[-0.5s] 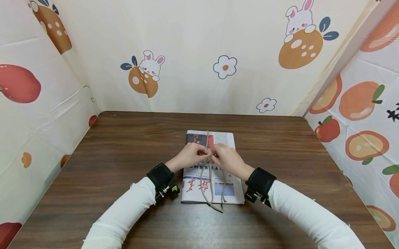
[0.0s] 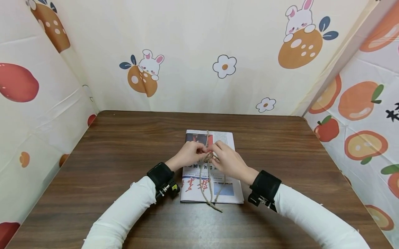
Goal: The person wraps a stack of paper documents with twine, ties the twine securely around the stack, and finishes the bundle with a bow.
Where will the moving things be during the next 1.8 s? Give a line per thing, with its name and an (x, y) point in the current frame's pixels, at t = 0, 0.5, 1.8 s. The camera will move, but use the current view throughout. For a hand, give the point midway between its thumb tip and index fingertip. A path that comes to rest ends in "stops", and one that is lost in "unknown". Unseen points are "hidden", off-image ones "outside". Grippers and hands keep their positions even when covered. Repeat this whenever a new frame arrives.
left hand: (207, 156) (203, 154) (186, 158)
right hand: (210, 156) (219, 152) (234, 154)

